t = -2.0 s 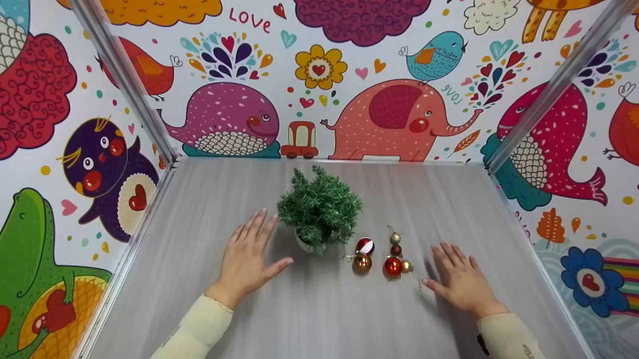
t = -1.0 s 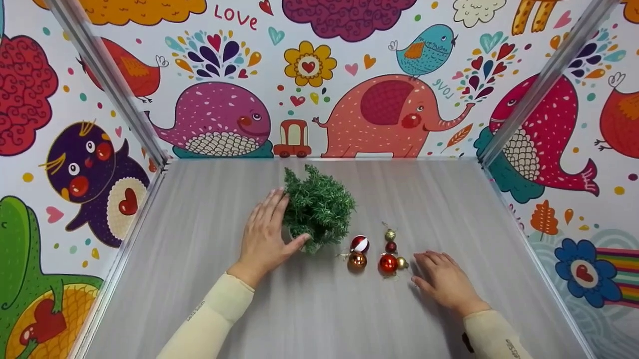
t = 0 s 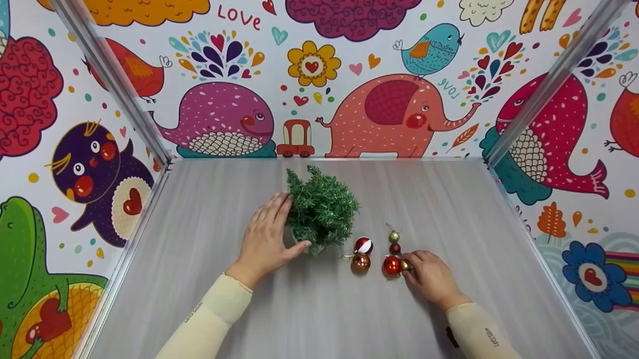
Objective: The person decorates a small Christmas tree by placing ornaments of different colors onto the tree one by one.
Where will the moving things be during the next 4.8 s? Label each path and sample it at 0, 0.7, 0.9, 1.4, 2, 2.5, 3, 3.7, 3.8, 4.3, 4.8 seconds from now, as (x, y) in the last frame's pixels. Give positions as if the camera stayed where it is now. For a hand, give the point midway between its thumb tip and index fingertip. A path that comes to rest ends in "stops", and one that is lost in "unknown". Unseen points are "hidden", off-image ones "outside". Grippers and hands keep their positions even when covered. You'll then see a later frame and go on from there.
small gold ball ornament: (405, 264) (407, 263) (409, 261) (392, 256) (354, 254) (338, 254) (331, 253) (327, 247) stops
right hand: (403, 269) (407, 267) (408, 266) (389, 261) (352, 259) (337, 259) (329, 259) (326, 252) stops

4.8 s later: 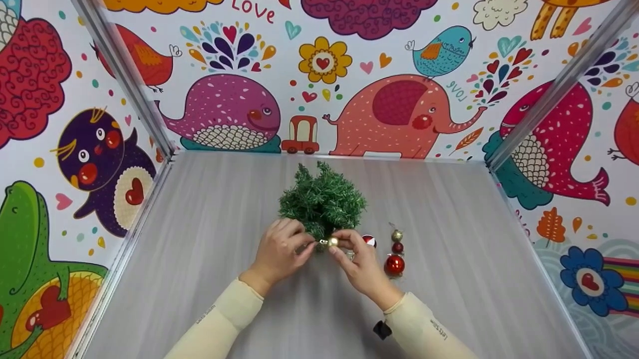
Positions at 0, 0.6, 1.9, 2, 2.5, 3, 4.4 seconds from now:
small gold ball ornament: (333, 241) (325, 249) (312, 257) (311, 256) (312, 244) (314, 244) hidden
left hand: (312, 246) (310, 245) (309, 249) (307, 247) (308, 236) (305, 235) (304, 225)
right hand: (331, 248) (324, 253) (319, 252) (319, 250) (322, 240) (321, 239) (330, 248)

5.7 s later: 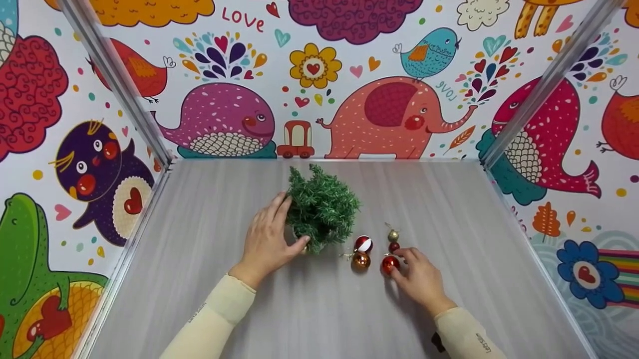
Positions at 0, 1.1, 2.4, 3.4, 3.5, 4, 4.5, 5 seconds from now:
large shiny red ball ornament: (390, 264) (393, 265) (394, 265) (383, 243) (378, 241) (359, 236) (350, 236) (345, 236)
right hand: (393, 266) (394, 269) (394, 267) (384, 245) (379, 244) (362, 240) (352, 237) (349, 239)

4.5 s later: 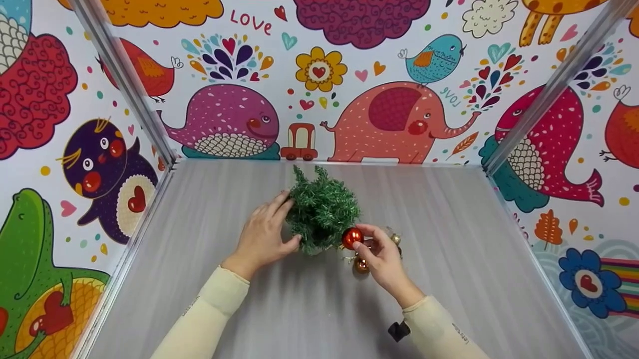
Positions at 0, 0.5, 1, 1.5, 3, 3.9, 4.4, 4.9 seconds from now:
large shiny red ball ornament: (352, 238) (348, 238) (344, 238) (343, 239) (343, 239) (324, 253) stops
left hand: (296, 221) (296, 221) (299, 223) (300, 227) (323, 245) (324, 241) stops
right hand: (355, 240) (351, 241) (348, 242) (347, 242) (348, 241) (344, 251) (339, 250) (334, 242)

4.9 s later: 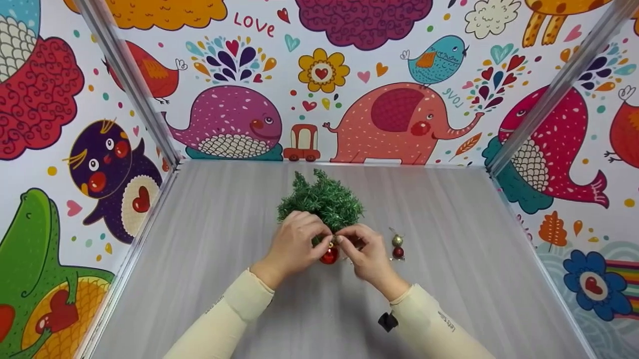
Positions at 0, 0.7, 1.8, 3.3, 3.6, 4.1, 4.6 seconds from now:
large shiny red ball ornament: (329, 253) (336, 237) (331, 234) (325, 243) stops
left hand: (330, 240) (333, 230) (329, 224) (306, 227) stops
right hand: (336, 242) (345, 232) (341, 227) (386, 249) (393, 258) (370, 268) (363, 270)

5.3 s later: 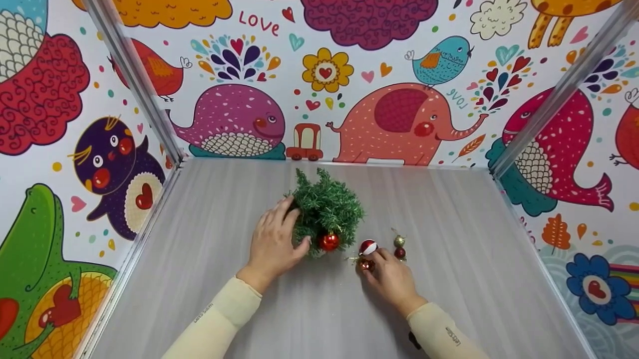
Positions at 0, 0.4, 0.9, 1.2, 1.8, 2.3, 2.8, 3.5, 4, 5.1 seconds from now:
shiny copper ball ornament: (365, 265) (365, 265) (365, 265) (364, 265) (364, 264) (364, 265) (365, 266) (364, 257) (358, 258) (343, 252)
left hand: (302, 228) (298, 226) (294, 225) (292, 224) (288, 221) (288, 221) (288, 222) (288, 221) (288, 221) (317, 239)
right hand: (365, 269) (365, 269) (366, 269) (365, 269) (364, 269) (365, 271) (364, 270) (366, 263) (362, 264) (350, 258)

